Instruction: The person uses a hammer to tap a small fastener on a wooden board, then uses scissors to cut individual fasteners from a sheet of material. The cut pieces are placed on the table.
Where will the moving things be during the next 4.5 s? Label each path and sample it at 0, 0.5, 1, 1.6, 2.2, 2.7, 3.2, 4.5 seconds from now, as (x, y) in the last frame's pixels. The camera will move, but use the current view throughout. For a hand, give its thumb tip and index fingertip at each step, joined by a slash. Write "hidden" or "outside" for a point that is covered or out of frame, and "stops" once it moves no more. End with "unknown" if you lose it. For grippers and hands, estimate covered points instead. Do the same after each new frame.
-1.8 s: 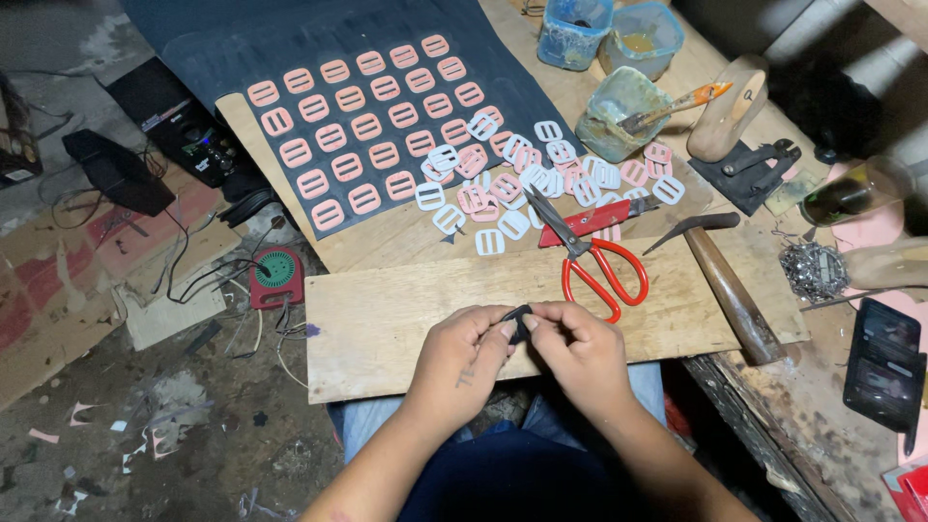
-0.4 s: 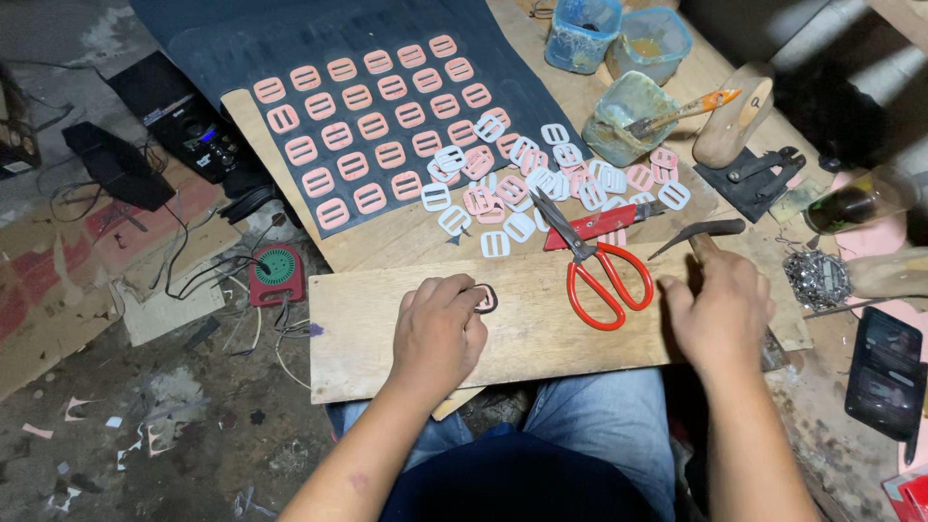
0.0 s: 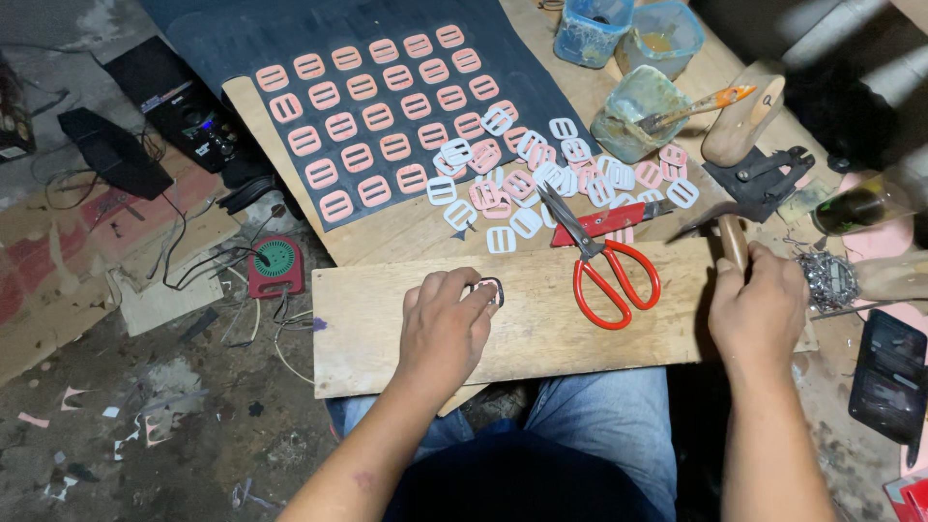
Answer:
black-covered buckle fastener: (489, 293) (483, 293) (482, 293) (479, 292) (484, 277) (502, 296) (525, 309) (510, 303)
wooden-handled hammer: (734, 249) (524, 308) (535, 302) (517, 305) (584, 282) (588, 368) (581, 364) (585, 355)
left hand: (491, 312)/(495, 289) (484, 315)/(478, 267) (481, 312)/(474, 272) (481, 314)/(468, 265) (477, 287)/(476, 269) (499, 297)/(499, 278) (501, 314)/(521, 297) (506, 310)/(511, 293)
right hand: (722, 262)/(747, 247) (528, 336)/(530, 313) (535, 334)/(535, 305) (513, 334)/(518, 311) (581, 326)/(592, 287) (559, 364)/(560, 338) (552, 368)/(551, 347) (554, 368)/(554, 344)

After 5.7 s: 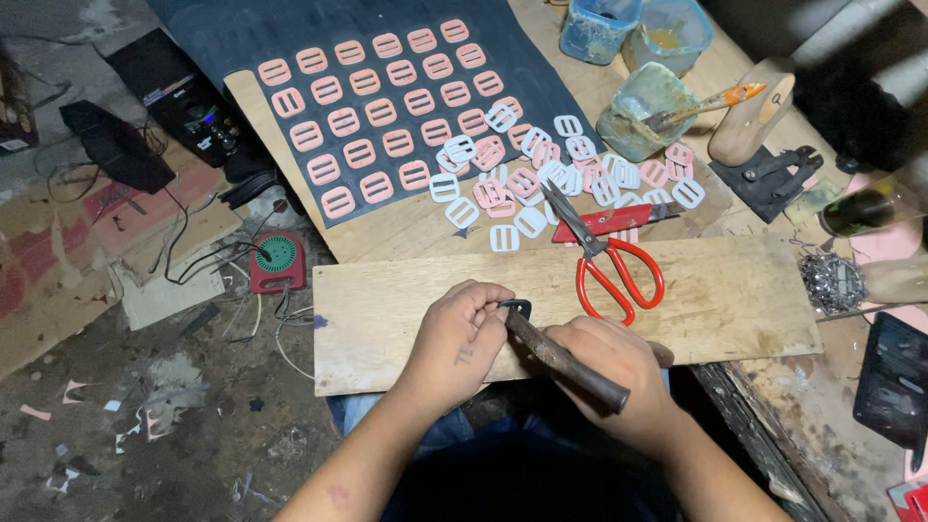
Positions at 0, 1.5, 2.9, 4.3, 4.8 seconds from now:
black-covered buckle fastener: (515, 310) (488, 282) (490, 288) (499, 285) (499, 280)
wooden-handled hammer: (579, 364) (547, 284) (535, 270) (647, 279) (660, 282)
left hand: (503, 314)/(509, 300) (478, 303)/(476, 273) (482, 305)/(484, 294) (484, 293)/(490, 274) (487, 285)/(487, 277)
right hand: (547, 369)/(544, 343) (533, 310)/(523, 283) (510, 288)/(506, 263) (629, 293)/(640, 250) (638, 292)/(652, 253)

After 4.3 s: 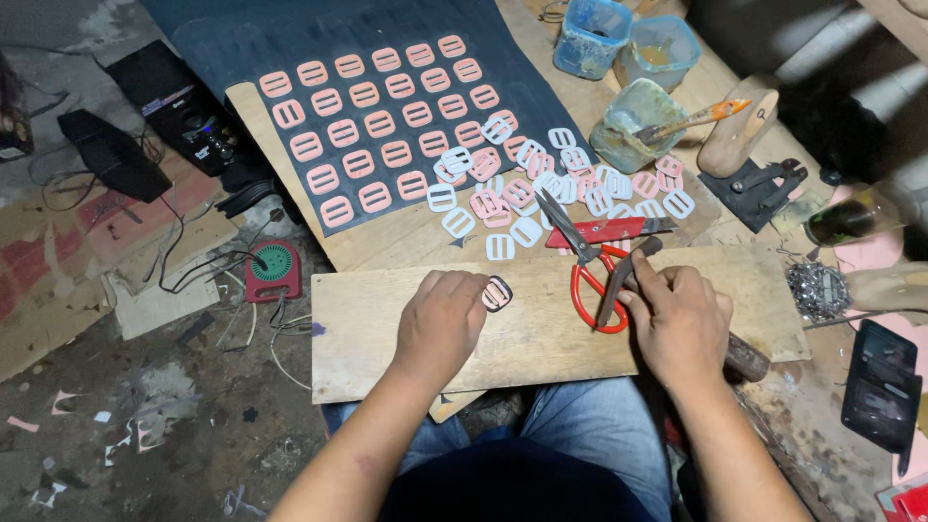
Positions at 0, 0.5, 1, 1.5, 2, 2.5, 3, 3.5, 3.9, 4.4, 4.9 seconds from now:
black-covered buckle fastener: (496, 293) (496, 288) (490, 283) (494, 285) (500, 289) (505, 288) (503, 295) (609, 113) hidden hidden hidden
wooden-handled hammer: (639, 287) (653, 289) (653, 289) (657, 291) (668, 293) (668, 293) (668, 293) (668, 293) (668, 293) (652, 293) (712, 270)
left hand: (482, 300)/(487, 281) (484, 293)/(485, 285) (476, 279)/(483, 281) (478, 285)/(483, 281) (481, 287)/(490, 285) (493, 298)/(495, 292) (489, 294)/(491, 286) (490, 297)/(490, 285) (488, 292)/(489, 282) (488, 291)/(489, 277) (442, 260)/(441, 250)
right hand: (622, 301)/(633, 258) (631, 300)/(644, 261) (630, 303)/(645, 261) (637, 299)/(647, 262) (507, 307)/(509, 280) (512, 299)/(512, 282) (509, 303)/(512, 290) (616, 84)/(612, 87) (624, 14)/(620, 10) (642, 313)/(661, 275) (711, 279)/(730, 256)

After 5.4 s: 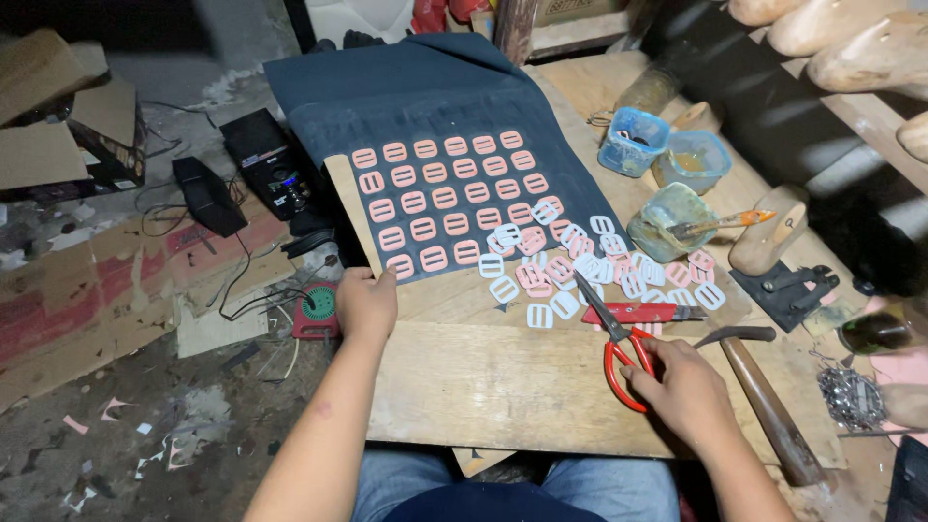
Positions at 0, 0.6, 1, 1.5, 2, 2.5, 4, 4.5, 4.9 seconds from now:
red-handled scissors: (618, 334) (548, 376) (553, 373) (504, 365) (432, 304) (430, 303) (409, 238) (407, 225) (404, 208)
dark sheet with pink buckles: (444, 168) (440, 168) (429, 171) (409, 135) (396, 111) (406, 124) (387, 95) stops
left hand: (397, 261)/(375, 269) (392, 252)/(383, 253) (405, 255)/(394, 258) (397, 249)/(402, 256) (392, 229)/(395, 234) (396, 246)/(395, 253) (376, 218)/(379, 227) (375, 218)/(377, 225) (373, 222)/(371, 231)
right hand: (633, 372)/(649, 345) (564, 409)/(574, 384) (560, 401)/(573, 378) (495, 363)/(485, 363) (428, 300)/(423, 331) (428, 307)/(424, 333) (407, 239)/(405, 263) (406, 225)/(407, 248) (401, 206)/(402, 231)

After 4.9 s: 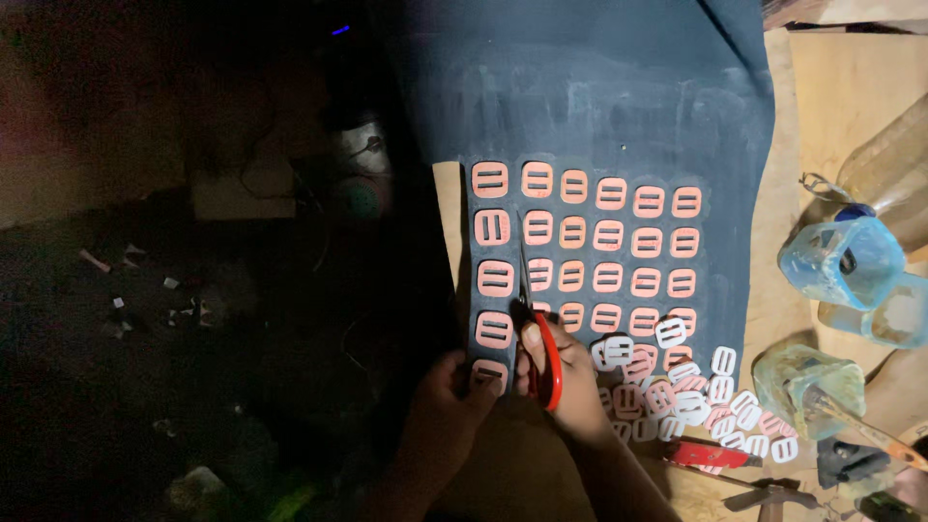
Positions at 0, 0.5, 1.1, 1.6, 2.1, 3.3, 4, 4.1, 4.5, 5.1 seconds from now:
red-handled scissors: (529, 309) (523, 278) (533, 267) (557, 195) (562, 173) (595, 228) (558, 405) (601, 445) (582, 470) (554, 463)
dark sheet with pink buckles: (583, 199) (580, 194) (583, 197) (592, 183) (589, 185) (598, 203) (598, 203) (598, 203) (604, 211) (606, 213)
dark strip with five pink buckles: hidden (463, 265) (450, 259) (456, 258) (444, 256) (511, 379) (580, 462) (606, 473) (630, 473) (630, 473)
left hand: (500, 379)/(488, 358) (488, 379)/(480, 366) (481, 376)/(477, 363) (493, 384)/(492, 369) (485, 385)/(485, 374) (519, 442)/(516, 424) (521, 409)/(508, 384) (522, 403)/(507, 372) (528, 347)/(504, 329) (545, 356)/(538, 351)
right hand: (530, 327)/(520, 350) (522, 297)/(509, 318) (536, 281)/(515, 302) (589, 181)/(554, 236) (584, 172)/(579, 205) (609, 265)/(609, 249) (545, 446)/(562, 419) (571, 467)/(586, 448) (582, 498)/(559, 486) (566, 482)/(532, 468)

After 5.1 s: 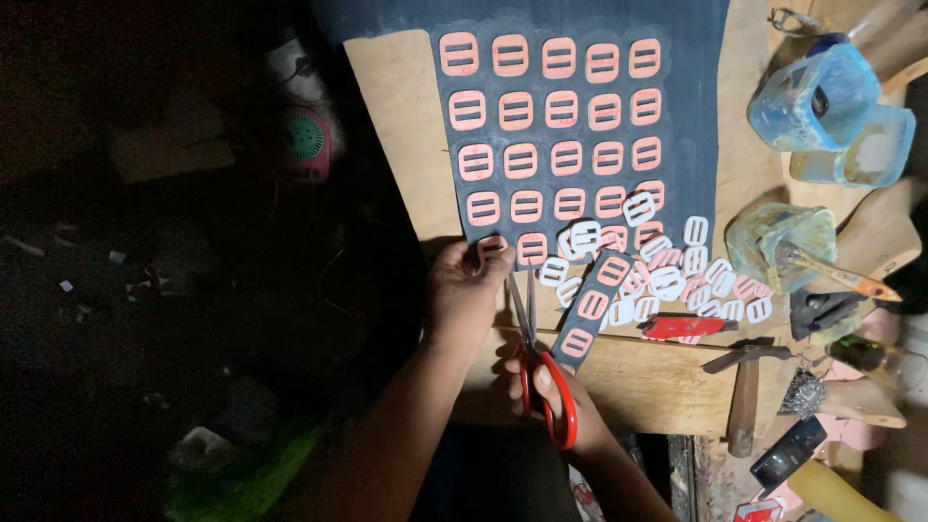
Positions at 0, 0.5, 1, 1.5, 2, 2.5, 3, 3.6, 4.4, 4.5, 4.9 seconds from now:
red-handled scissors: (532, 355) (525, 324) (527, 306) (525, 291) (521, 263) (522, 240) (509, 196) (507, 158) (518, 106) (517, 93) (507, 61)
dark sheet with pink buckles: (560, 90) (555, 92) (557, 89) (556, 85) (555, 85) (556, 83) (557, 81) (558, 73) stops
left hand: (506, 248)/(499, 245) (499, 255)/(498, 252) (499, 252)/(499, 246) (496, 201)/(488, 197) (495, 202)/(491, 196) (488, 159)/(484, 161) (485, 166)/(483, 161) (478, 98)/(474, 96) (462, 48)/(467, 37) (464, 49)/(469, 42) (466, 55)/(467, 38)
right hand: (544, 370)/(512, 365) (526, 339)/(508, 347) (530, 321)/(510, 330) (526, 309)/(509, 317) (522, 278)/(508, 290) (522, 252)/(508, 266) (514, 211)/(507, 231) (511, 172)/(498, 197) (537, 110)/(502, 149) (539, 93)/(504, 137) (527, 59)/(503, 114)

